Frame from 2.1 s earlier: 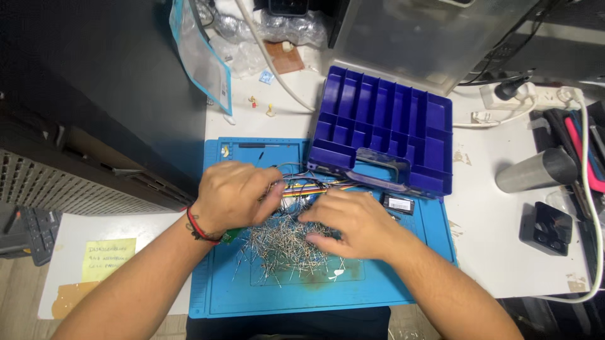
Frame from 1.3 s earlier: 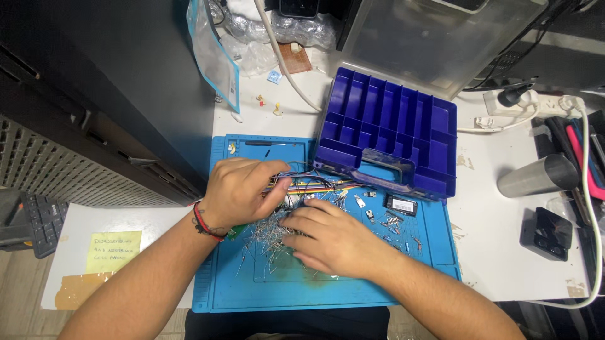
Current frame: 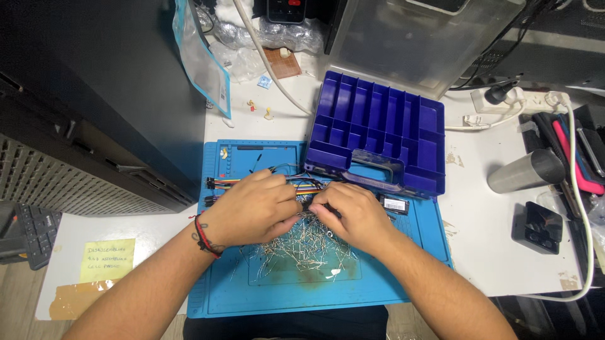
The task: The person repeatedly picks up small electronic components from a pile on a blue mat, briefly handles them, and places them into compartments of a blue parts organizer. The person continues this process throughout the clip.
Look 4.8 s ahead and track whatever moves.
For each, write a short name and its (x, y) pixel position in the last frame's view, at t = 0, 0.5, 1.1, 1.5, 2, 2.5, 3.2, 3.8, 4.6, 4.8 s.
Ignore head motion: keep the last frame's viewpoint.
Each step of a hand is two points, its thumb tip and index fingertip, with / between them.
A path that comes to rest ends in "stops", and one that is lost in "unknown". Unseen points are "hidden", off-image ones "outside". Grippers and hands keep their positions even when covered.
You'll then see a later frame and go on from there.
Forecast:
left hand: (295, 216)/(293, 210) (301, 215)/(288, 217) (304, 215)/(301, 207) (306, 211)/(306, 209) (306, 207)/(310, 203) (306, 208)/(310, 204) (306, 209)/(306, 207) (307, 208)/(318, 205) (309, 211)/(314, 209) (309, 212)/(311, 213)
right hand: (313, 205)/(316, 207) (307, 216)/(306, 210) (317, 206)/(318, 208) stops

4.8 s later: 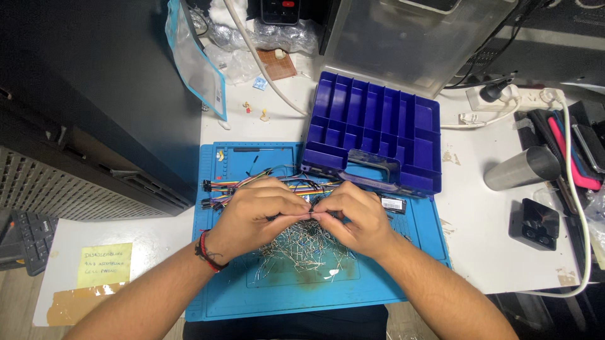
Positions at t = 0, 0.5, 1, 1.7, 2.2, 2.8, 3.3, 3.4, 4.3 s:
small resistor with wire leads: (311, 212) (309, 212) (309, 214) (313, 216) (313, 217) (312, 213) (312, 212) (313, 211) (413, 117)
left hand: (305, 214)/(307, 215) (308, 216)/(305, 211) (307, 216)/(303, 217) (306, 216)/(315, 214) (306, 217)/(314, 216) (307, 213)/(314, 210) (304, 210)/(308, 213) (303, 209)/(307, 211) (295, 195)/(299, 196)
right hand: (314, 211)/(315, 209) (315, 210)/(317, 208) (312, 212)/(314, 210) (314, 213)/(315, 212) (315, 214)/(317, 214) (314, 211)/(317, 213) (316, 211)/(319, 213) (319, 211)/(321, 213) (422, 129)/(428, 129)

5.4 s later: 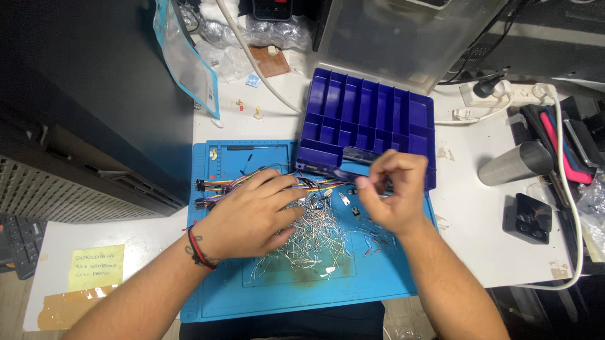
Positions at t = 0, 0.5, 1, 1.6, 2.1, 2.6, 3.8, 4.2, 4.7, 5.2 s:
left hand: (296, 228)/(304, 211) (295, 223)/(300, 216) (300, 214)/(311, 197) (298, 211)/(307, 197) (307, 214)/(312, 200) (303, 207)/(306, 207) (301, 208)/(299, 209) (302, 213)/(298, 213) (300, 211)/(299, 209) (303, 215)/(302, 212)
right hand: (360, 178)/(386, 165) (337, 196)/(352, 172) (317, 220)/(318, 202) (309, 213)/(309, 205) (313, 208)/(312, 207) (312, 208)/(314, 208) (307, 209)/(312, 208) (309, 214)/(314, 215) stops

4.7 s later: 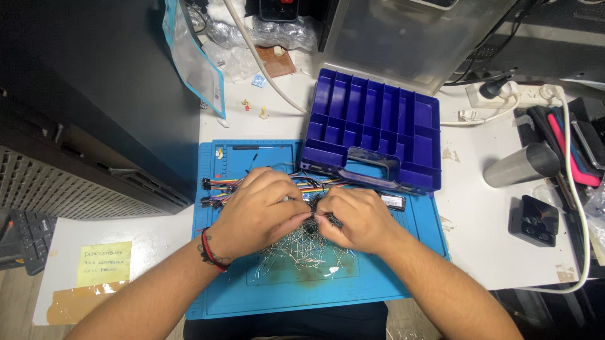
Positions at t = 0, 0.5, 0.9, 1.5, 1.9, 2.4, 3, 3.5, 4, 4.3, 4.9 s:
left hand: (305, 211)/(304, 209) (308, 215)/(307, 212) (305, 209)/(305, 206) (306, 211)/(307, 205) (302, 207)/(304, 204) (307, 221)/(306, 222) (306, 210)/(310, 207) (306, 207)/(309, 200) (306, 208)/(310, 205) stops

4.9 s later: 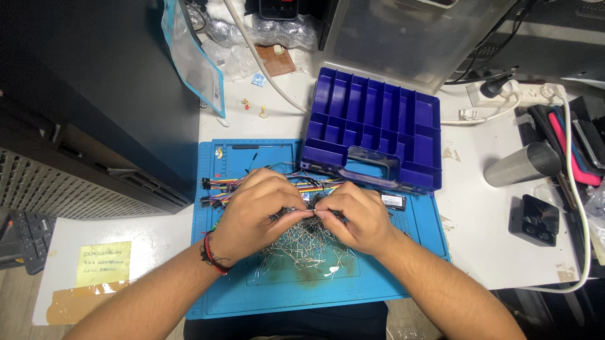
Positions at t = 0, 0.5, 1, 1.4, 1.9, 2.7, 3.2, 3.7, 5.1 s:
left hand: (307, 211)/(307, 208) (307, 212)/(304, 213) (307, 210)/(309, 210) (309, 214)/(312, 208) (305, 208)/(309, 207) (307, 211)/(310, 208) (307, 212)/(310, 208) (306, 208)/(308, 192) (304, 209)/(308, 207)
right hand: (317, 208)/(316, 207) (317, 211)/(316, 210) (316, 211)/(318, 208) (316, 209)/(318, 208) (314, 210)/(317, 208) (317, 210)/(318, 209) (316, 210)/(316, 211) (359, 168)/(358, 175) (405, 125)/(411, 105)

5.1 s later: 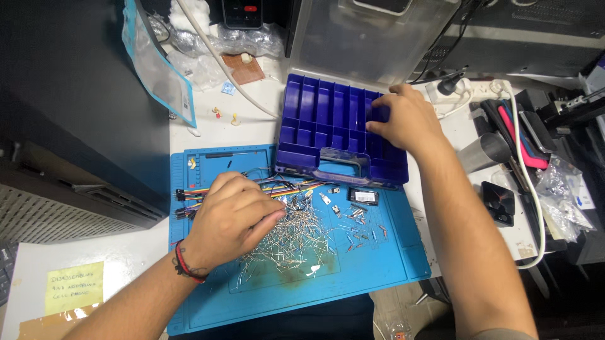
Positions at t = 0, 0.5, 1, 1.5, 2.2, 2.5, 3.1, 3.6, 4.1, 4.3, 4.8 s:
small resistor with wire leads: hidden hidden (366, 120) (351, 106) stops
left hand: (279, 211)/(283, 209) (279, 212)/(283, 208) (280, 212)/(283, 207) (276, 210)/(280, 206) (275, 214)/(278, 210) (271, 217)/(273, 211) (263, 205)/(268, 200) (265, 207)/(272, 205) (273, 209)/(274, 205) (273, 209)/(275, 204) (280, 214)/(280, 198)
right hand: (371, 125)/(375, 106) (369, 128)/(372, 107) (368, 112)/(372, 109) (361, 99)/(357, 90) (294, 212)/(296, 209) (304, 223)/(304, 207) (295, 212)/(293, 212) (293, 205)/(287, 208) (294, 206)/(292, 202) (296, 205)/(299, 205) (293, 197)/(294, 198)

